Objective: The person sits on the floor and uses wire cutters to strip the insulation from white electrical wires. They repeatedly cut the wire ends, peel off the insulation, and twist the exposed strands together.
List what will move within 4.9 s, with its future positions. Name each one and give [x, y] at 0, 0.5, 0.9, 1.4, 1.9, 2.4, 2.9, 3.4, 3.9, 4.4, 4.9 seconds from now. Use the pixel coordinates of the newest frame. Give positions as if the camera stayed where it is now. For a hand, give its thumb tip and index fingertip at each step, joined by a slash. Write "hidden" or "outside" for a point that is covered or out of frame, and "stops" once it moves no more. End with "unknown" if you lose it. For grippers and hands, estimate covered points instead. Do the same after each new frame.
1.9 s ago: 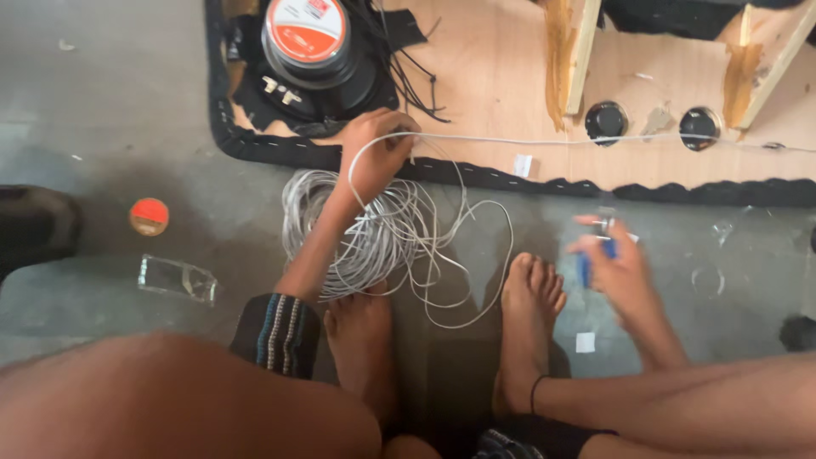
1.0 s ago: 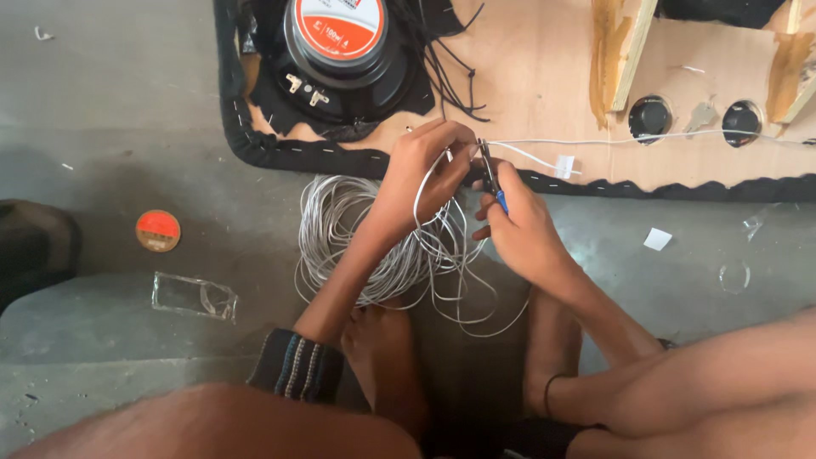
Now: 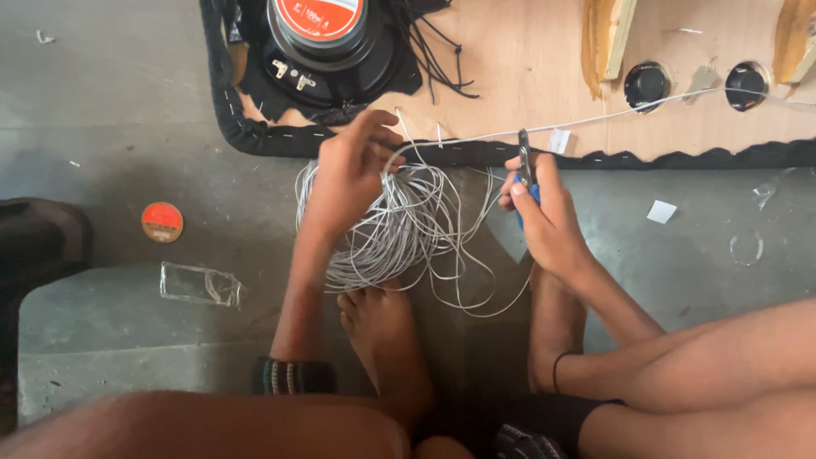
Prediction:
blue-handled wire cutters: [527, 176] [480, 154] [486, 124] [479, 93] [471, 101] [500, 99] [496, 88] [498, 74] [520, 39] [529, 57] [529, 57]
long white wire: [599, 117] [620, 124] stops
short white wire piece: [393, 158] [412, 196] [435, 131] [428, 116] [422, 109] [444, 107] [454, 110] [438, 100] [425, 92] [433, 85] [430, 79]
left hand: [380, 143]/[397, 114] [433, 189]/[433, 180] [436, 138]/[436, 123] [432, 111]/[435, 113] [430, 123]/[430, 126] [447, 118]/[451, 124] [457, 107]/[438, 108] [401, 80]/[406, 91] [445, 89]/[444, 99] [444, 87]/[437, 94] [436, 78]/[430, 104]
right hand: [515, 185]/[510, 163] [465, 161]/[469, 146] [457, 144]/[466, 124] [443, 120]/[460, 92] [443, 123]/[454, 89] [454, 125]/[468, 96] [462, 107]/[475, 83] [465, 98]/[480, 78] [508, 54]/[522, 21] [456, 100]/[450, 94] [446, 86]/[449, 80]

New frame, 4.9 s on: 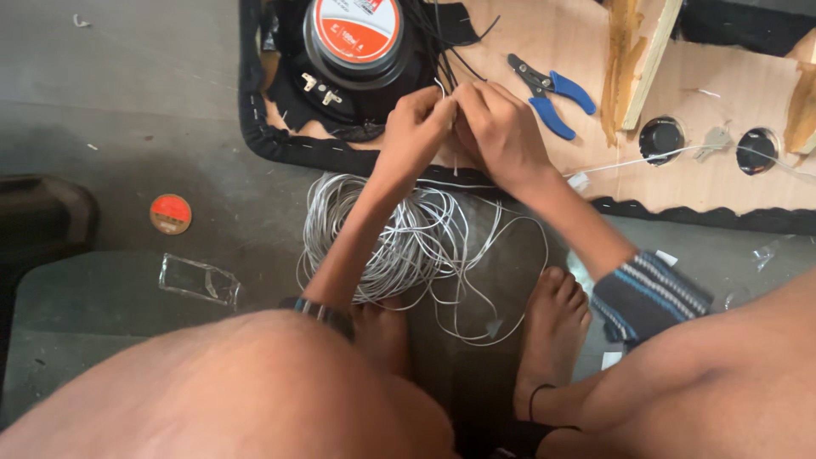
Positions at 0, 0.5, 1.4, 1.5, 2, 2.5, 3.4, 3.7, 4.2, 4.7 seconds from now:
long white wire: [618, 164] [618, 164] [618, 164] [618, 164] [618, 164] [618, 164] [618, 164] [609, 158] [603, 151] [625, 151]
short white wire piece: [446, 102] [431, 89] [444, 111] [442, 111] [443, 106] [444, 99] [437, 91] stops
left hand: [451, 102]/[443, 125] [433, 78]/[432, 100] [436, 102]/[443, 123] [437, 101]/[440, 125] [448, 104]/[442, 119] [443, 97]/[443, 104] [418, 88]/[444, 98] [374, 102]/[369, 75] [423, 178]/[421, 170] [394, 141]/[393, 143]
right hand: [461, 110]/[465, 105] [447, 98]/[454, 91] [452, 100]/[433, 78] [450, 100]/[437, 84] [453, 107]/[449, 93] [451, 102]/[462, 91] [501, 83]/[489, 88] [443, 178]/[443, 164] [436, 170]/[444, 162] [748, 239]/[747, 233]

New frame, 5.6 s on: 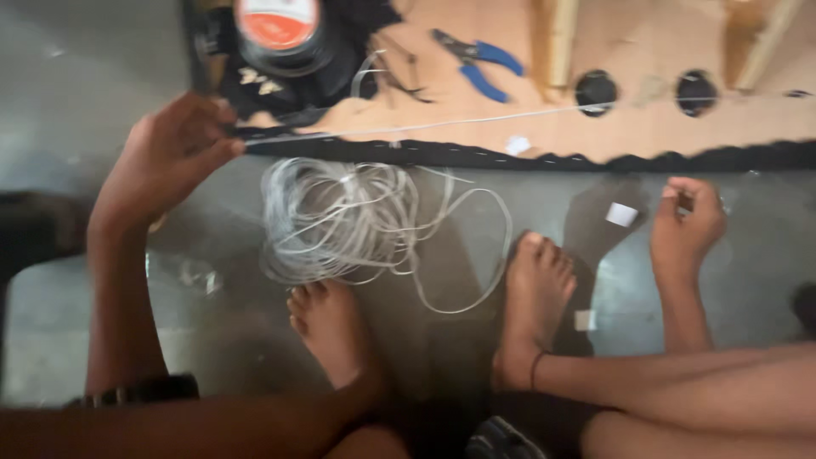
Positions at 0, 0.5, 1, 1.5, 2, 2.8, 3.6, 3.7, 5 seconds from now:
blue-handled wire cutters: [476, 60] [455, 72] [427, 213] [398, 214] [217, 137] [197, 125] [200, 104] [200, 105] [209, 114]
long white wire: [491, 119] [430, 95] [415, 87] [431, 92] [393, 89] [440, 85] [463, 84] [464, 85] [492, 87]
left hand: [235, 144]/[222, 131] [139, 91]/[132, 89] [107, 62]/[88, 73] [115, 66]/[93, 72] [84, 72]/[85, 71] [100, 79]/[105, 76] [106, 68]/[113, 68] [108, 69]/[115, 67] [117, 81]/[129, 81]
right hand: [668, 190]/[668, 183] [448, 101]/[464, 44] [409, 226]/[400, 221] [378, 223]/[364, 202] [202, 157]/[196, 136] [170, 146]/[164, 121] [172, 131]/[160, 109] [173, 131]/[162, 110] [167, 135]/[158, 115]

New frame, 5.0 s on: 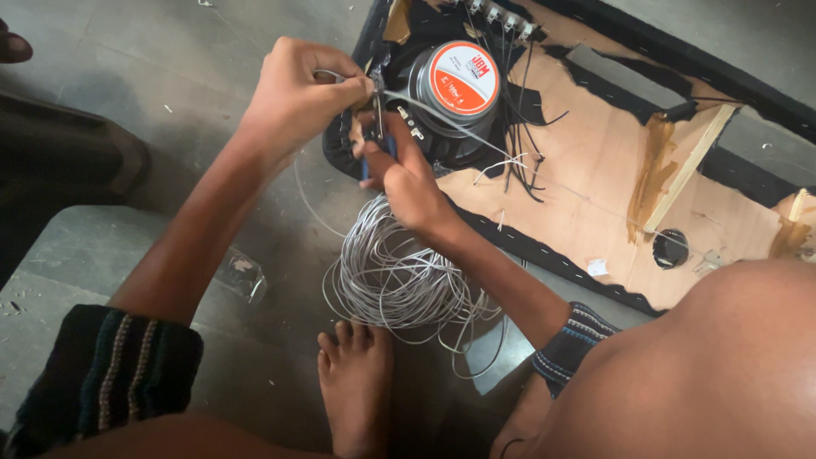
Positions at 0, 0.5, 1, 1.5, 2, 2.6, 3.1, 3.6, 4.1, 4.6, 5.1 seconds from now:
blue-handled wire cutters: [377, 130] [452, 242] [568, 286] [557, 278] [475, 220] [420, 275] stops
coil of white wire: [403, 268] [403, 268] [318, 229] [259, 187] stops
long white wire: [567, 189] [586, 202] [586, 202] [586, 202] [586, 202] [589, 204] [581, 261] [580, 190] [568, 231] [568, 237] [550, 220]
short white wire piece: [500, 163] [500, 163] [500, 163] [500, 163] [500, 163] [500, 163] [500, 163] [500, 163] [517, 192] [516, 203] [512, 205]
left hand: [365, 86]/[366, 88] [357, 149]/[317, 71] [265, 204]/[253, 200] [527, 171]/[546, 149] [464, 213]/[465, 214] [487, 210]/[478, 200] [517, 172]/[529, 178] [507, 191]/[525, 147] [527, 196]/[529, 192] [541, 202]/[532, 205] [542, 199]/[534, 204]
right hand: [367, 143]/[360, 120] [456, 256]/[439, 222] [569, 297]/[561, 268] [555, 291]/[558, 274] [501, 243]/[493, 219] [547, 175]/[550, 168] [555, 267]/[560, 261] [607, 186]/[603, 179] [565, 209]/[558, 198] [562, 212]/[569, 203] [458, 281]/[456, 254]

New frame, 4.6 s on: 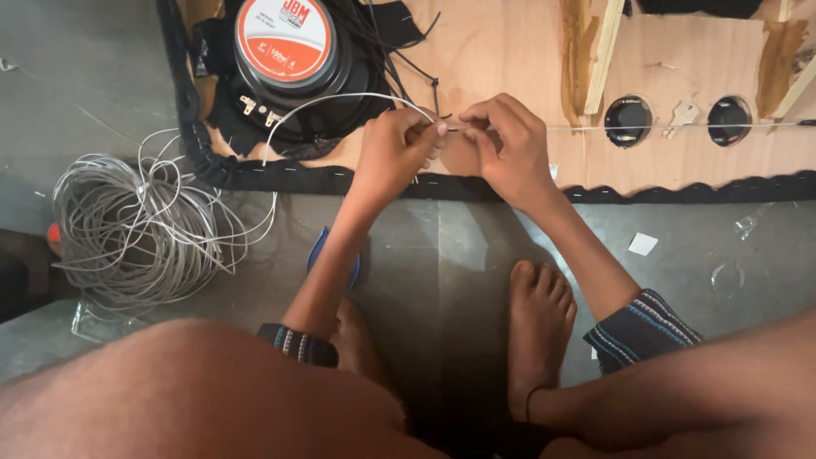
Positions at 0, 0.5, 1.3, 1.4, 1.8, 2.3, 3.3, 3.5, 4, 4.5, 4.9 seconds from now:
blue-handled wire cutters: [334, 252] [334, 252] [450, 256] [452, 257] [491, 222] [565, 202] [625, 223] [640, 219] [740, 184] [759, 144] outside
long white wire: [542, 128] [514, 119] [524, 122] [524, 125] [522, 132] [526, 188] [541, 163] [552, 193] [608, 174] [653, 142] [705, 72]
short white wire piece: [431, 131] [431, 133] [430, 137] [426, 137] [421, 124] [398, 130] stops
left hand: [444, 125]/[440, 131] [446, 120]/[444, 128] [435, 130]/[437, 128] [429, 130]/[432, 127] [439, 139]/[438, 138] [485, 202]/[492, 200] [546, 211]/[557, 218] [556, 214]/[564, 222] [632, 192]/[625, 194] [635, 159]/[627, 154] [679, 105]/[676, 87]
right hand: [471, 128]/[470, 116] [384, 250]/[371, 223] [449, 274]/[442, 247] [462, 270]/[455, 243] [489, 239]/[475, 211] [527, 207]/[543, 192] [572, 217]/[586, 212] [595, 210]/[607, 209] [676, 183]/[694, 174] [670, 153]/[678, 142] [717, 90]/[728, 72]

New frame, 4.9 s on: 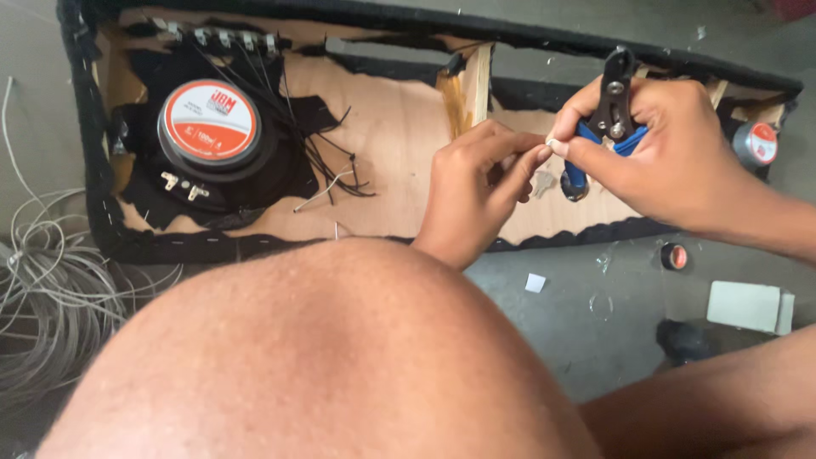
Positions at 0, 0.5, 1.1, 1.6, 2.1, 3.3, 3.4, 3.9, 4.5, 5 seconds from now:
blue-handled wire cutters: [611, 117] [640, 80] [590, 72] [587, 80] [583, 85] [585, 95] [586, 95] [553, 274] [519, 266] [519, 266]
long white wire: [548, 143] [537, 143] [544, 125] [541, 128] [542, 133] [546, 143] [547, 146] [483, 170] [444, 212] [453, 206]
left hand: [543, 156]/[539, 147] [526, 104]/[537, 112] [541, 131]/[539, 120] [538, 129]/[536, 119] [537, 134]/[537, 126] [539, 138]/[540, 134] [539, 141]/[541, 135] [469, 166]/[466, 150] [425, 243]/[421, 232] [430, 254]/[426, 250]
right hand: [561, 147]/[564, 138] [615, 94]/[579, 69] [623, 64]/[587, 18] [632, 51]/[598, 16] [627, 61]/[591, 23] [614, 71]/[603, 57] [607, 69]/[591, 54] [549, 291]/[549, 274] [436, 234]/[425, 236] [440, 251]/[435, 251]

